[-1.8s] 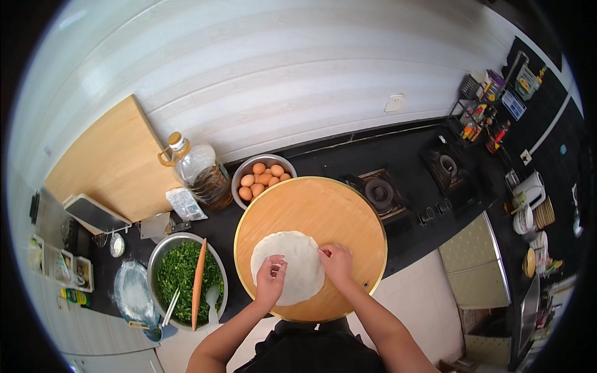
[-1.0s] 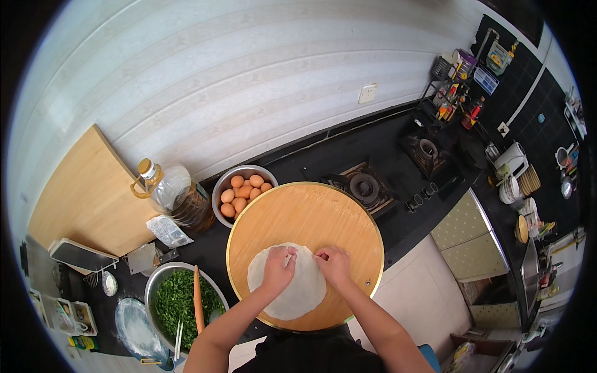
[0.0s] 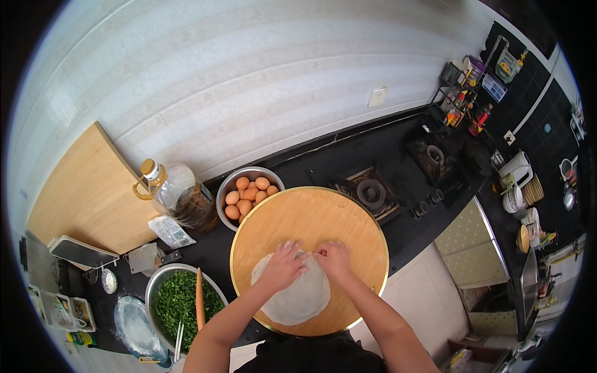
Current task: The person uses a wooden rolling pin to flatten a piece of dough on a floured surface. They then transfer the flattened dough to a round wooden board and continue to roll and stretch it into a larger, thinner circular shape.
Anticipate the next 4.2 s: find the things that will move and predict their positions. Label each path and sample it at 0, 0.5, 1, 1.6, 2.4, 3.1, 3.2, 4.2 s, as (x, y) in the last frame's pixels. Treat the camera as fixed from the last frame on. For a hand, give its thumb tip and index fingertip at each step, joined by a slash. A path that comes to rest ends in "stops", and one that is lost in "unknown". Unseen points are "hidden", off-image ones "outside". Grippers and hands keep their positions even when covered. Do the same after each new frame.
left hand: (306, 269)/(307, 255) (308, 274)/(307, 255) (310, 274)/(305, 254) (301, 267)/(298, 252) (291, 258)/(290, 252) (283, 252)/(283, 251) (282, 252)/(283, 250) (272, 267)/(278, 254)
right hand: (314, 255)/(318, 253) (314, 252)/(317, 252) (316, 252)/(315, 250) (314, 253)/(310, 250) (303, 247)/(306, 243) (296, 245)/(299, 243) (295, 246)/(299, 243) (286, 247)/(291, 243)

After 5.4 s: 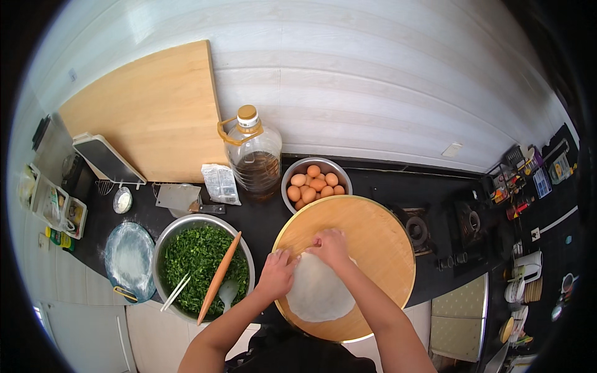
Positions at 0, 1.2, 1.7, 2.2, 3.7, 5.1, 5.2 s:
left hand: (290, 272)/(298, 257) (285, 289)/(288, 272) (282, 289)/(283, 273) (285, 282)/(274, 272) (286, 294)/(280, 288) (306, 311)/(293, 303) (308, 311)/(293, 303)
right hand: (308, 250)/(315, 244) (296, 258)/(303, 249) (299, 258)/(305, 251) (356, 276)/(365, 264) (354, 297)/(360, 280) (351, 301)/(356, 282) (351, 302)/(356, 283)

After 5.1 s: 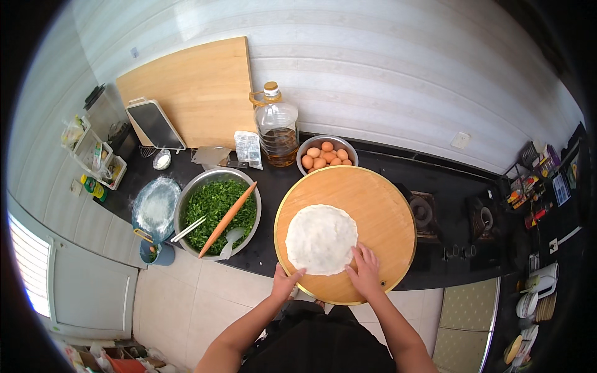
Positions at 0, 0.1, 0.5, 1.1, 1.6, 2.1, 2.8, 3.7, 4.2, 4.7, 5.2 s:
left hand: (302, 269)/(292, 261) (304, 270)/(292, 261) (310, 272)/(291, 261) (310, 272)/(289, 259) (309, 272)/(289, 259) (307, 271)/(290, 261) (281, 260)/(283, 260) (281, 261)/(283, 261) (281, 261)/(282, 262) (277, 257)/(266, 245) (344, 222)/(349, 219)
right hand: (347, 268)/(353, 248) (347, 268)/(354, 249) (338, 273)/(356, 247) (339, 279)/(347, 258) (342, 283)/(340, 270) (350, 274)/(349, 261) (355, 257)/(357, 243) (356, 249)/(356, 236) (353, 244)/(354, 233) (358, 233)/(357, 227) (355, 234)/(358, 231)

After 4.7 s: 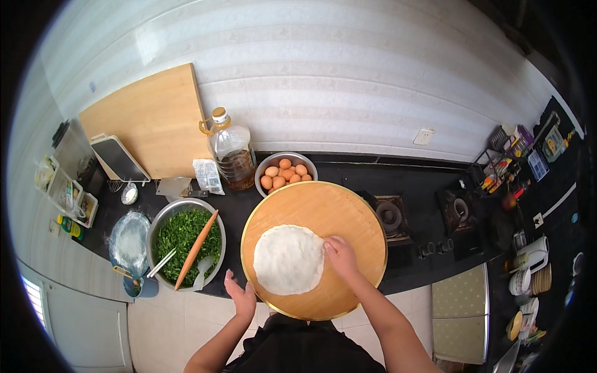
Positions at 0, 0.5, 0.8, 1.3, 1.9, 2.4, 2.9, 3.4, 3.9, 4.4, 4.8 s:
left hand: (248, 282)/(236, 271) (309, 239)/(313, 235) (312, 240)/(315, 240) (311, 242)/(312, 242) (312, 242)/(313, 241) (310, 242)/(311, 242) (300, 246)/(311, 242) (302, 248)/(315, 242) (302, 253)/(316, 248) (303, 254)/(318, 249) (304, 257)/(318, 254)
right hand: (325, 247)/(323, 241) (322, 248)/(324, 245) (321, 249)/(323, 245) (320, 250)/(320, 246) (318, 248)/(319, 246) (317, 251)/(317, 247) (325, 256)/(323, 246) (323, 257)/(321, 250) (325, 262)/(323, 252) stops

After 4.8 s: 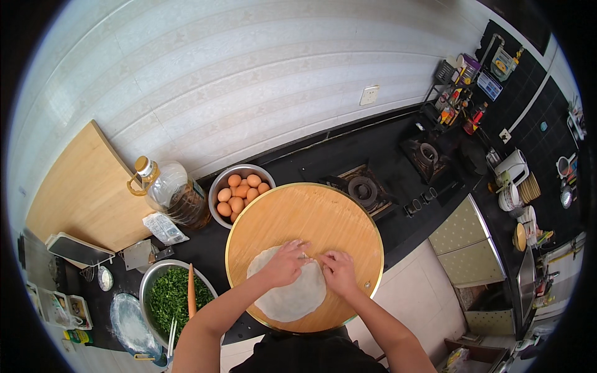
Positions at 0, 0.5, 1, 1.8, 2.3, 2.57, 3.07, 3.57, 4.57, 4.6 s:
left hand: (298, 270)/(311, 260) (293, 262)/(302, 248) (279, 254)/(288, 241) (285, 248)/(288, 244) (287, 248)/(287, 247) (281, 247)/(284, 245) (280, 247)/(281, 245) (277, 249)/(279, 247) (273, 255)/(278, 250) (273, 256)/(278, 251)
right hand: (325, 267)/(318, 258) (325, 269)/(319, 259) (301, 253)/(298, 247) (296, 248)/(298, 247) (296, 247)/(297, 246) (294, 247)/(295, 246) (291, 248)/(293, 246) (289, 247)/(290, 245) (294, 249)/(288, 245) (295, 250)/(288, 245)

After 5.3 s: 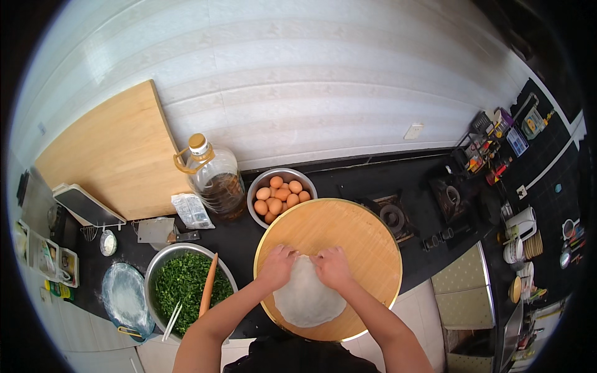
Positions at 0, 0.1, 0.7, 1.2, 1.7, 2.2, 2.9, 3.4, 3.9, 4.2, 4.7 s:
left hand: (292, 263)/(299, 255) (290, 264)/(297, 257) (289, 265)/(297, 256) (285, 267)/(292, 257) (284, 270)/(295, 259) (283, 269)/(292, 260) (289, 260)/(289, 258) (287, 271)/(290, 264) (275, 279)/(278, 269) (276, 277)/(280, 265) (278, 277)/(283, 266)
right hand: (317, 266)/(311, 258) (316, 265)/(310, 257) (311, 263)/(305, 256) (309, 263)/(304, 256) (306, 263)/(301, 258) (302, 260)/(301, 257) (300, 259)/(299, 257) (303, 268)/(297, 260) (296, 267)/(292, 261) stops

